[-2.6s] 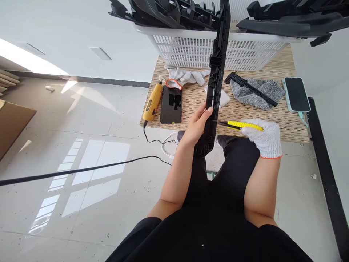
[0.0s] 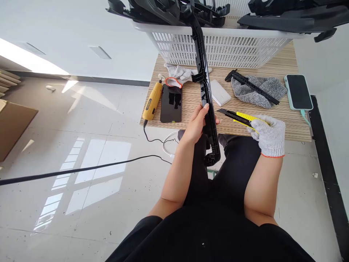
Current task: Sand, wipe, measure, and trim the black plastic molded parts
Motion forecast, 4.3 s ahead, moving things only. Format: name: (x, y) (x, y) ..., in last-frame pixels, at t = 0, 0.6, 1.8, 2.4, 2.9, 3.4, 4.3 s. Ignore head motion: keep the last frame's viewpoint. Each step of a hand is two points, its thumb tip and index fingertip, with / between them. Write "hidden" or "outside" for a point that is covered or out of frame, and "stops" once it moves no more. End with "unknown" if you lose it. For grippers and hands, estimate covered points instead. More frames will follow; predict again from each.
long black plastic molded part: (205, 87) (197, 87) (207, 102) (211, 96) stops
left hand: (208, 103)/(212, 108) (195, 97)/(209, 115) (214, 109)/(211, 108) (212, 105)/(216, 106) stops

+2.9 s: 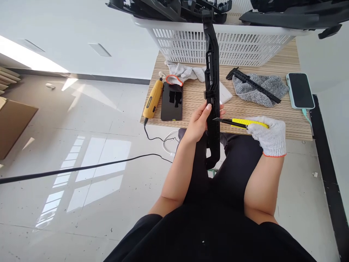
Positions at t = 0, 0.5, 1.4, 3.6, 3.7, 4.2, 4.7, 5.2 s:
yellow and black utility knife: (240, 123) (239, 122) (242, 115) (239, 124) (244, 119) (244, 120) (239, 123) (240, 120)
left hand: (212, 103)/(219, 104) (212, 102)/(216, 102) (213, 103)/(217, 102) (212, 103)/(213, 99) stops

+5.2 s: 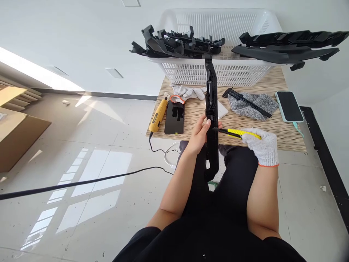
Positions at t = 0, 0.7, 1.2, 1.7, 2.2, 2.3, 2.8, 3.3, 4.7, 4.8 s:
long black plastic molded part: (213, 115) (212, 115) (212, 115) (206, 116) (204, 118) (202, 118) (205, 129) (212, 135) (210, 138) (211, 138)
yellow and black utility knife: (236, 132) (240, 131) (242, 131) (245, 125) (246, 125) (245, 125) (244, 126) (244, 126) (235, 135) (233, 134)
left hand: (211, 119)/(212, 114) (210, 120)/(211, 115) (211, 120)/(211, 119) (209, 118)/(210, 120) (197, 118)/(210, 125) (187, 114)/(205, 129) (201, 117)/(206, 116) (214, 125)/(212, 119) (208, 120)/(208, 113) (209, 120)/(209, 113)
right hand: (243, 133)/(243, 131) (246, 134)/(246, 131) (246, 134)/(246, 131) (253, 129)/(256, 129) (252, 130)/(255, 130) (252, 129)/(255, 130) (251, 130)/(253, 130) (251, 130)/(253, 129) (237, 139)/(240, 132) (236, 139)/(238, 132)

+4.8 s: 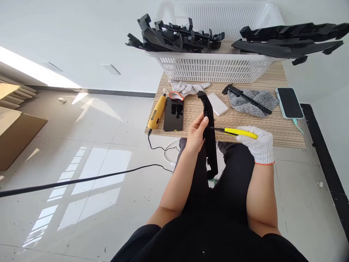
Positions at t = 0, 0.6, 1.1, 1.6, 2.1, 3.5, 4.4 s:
long black plastic molded part: (210, 135) (222, 132) (219, 138) stops
yellow and black utility knife: (233, 131) (247, 126) (260, 121) (262, 119) (257, 134) (250, 136) (252, 131)
left hand: (209, 116)/(209, 110) (207, 117)/(206, 115) (222, 147)/(217, 133) (215, 154)/(216, 142) (221, 157)/(217, 139) (217, 156)/(218, 138) (217, 155)/(217, 138)

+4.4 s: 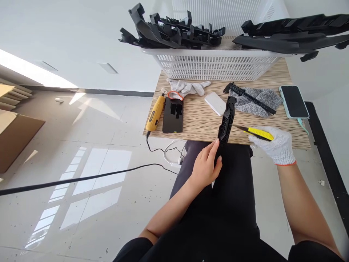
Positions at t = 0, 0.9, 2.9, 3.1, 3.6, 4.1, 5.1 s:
yellow and black utility knife: (255, 132) (249, 138) (260, 132) (258, 133) (268, 133) (248, 134) (249, 129)
left hand: (218, 158)/(219, 140) (218, 159)/(220, 141) (219, 140)/(219, 134) (217, 141)/(218, 134) (225, 147)/(219, 145) (221, 142)/(217, 142) (221, 144)/(219, 127)
right hand: (248, 137)/(252, 129) (248, 141)/(251, 135) (256, 136)/(257, 130) (254, 137)/(258, 131) (264, 139)/(266, 130) (247, 138)/(251, 132) (248, 133)/(251, 130)

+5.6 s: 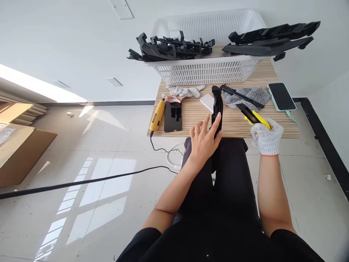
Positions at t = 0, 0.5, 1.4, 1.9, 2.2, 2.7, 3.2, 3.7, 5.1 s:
yellow and black utility knife: (254, 118) (253, 119) (242, 128) (252, 122) (259, 117) (271, 109) (313, 112) (268, 120) (237, 140)
left hand: (218, 132)/(220, 116) (223, 123)/(221, 103) (219, 140)/(219, 125) (218, 140)/(209, 124) (219, 140)/(213, 125) (218, 140)/(213, 128) (217, 140)/(212, 130) (215, 140)/(213, 135) (213, 140)/(214, 134)
right hand: (252, 125)/(255, 127) (251, 125)/(253, 126) (242, 129)/(246, 125) unknown

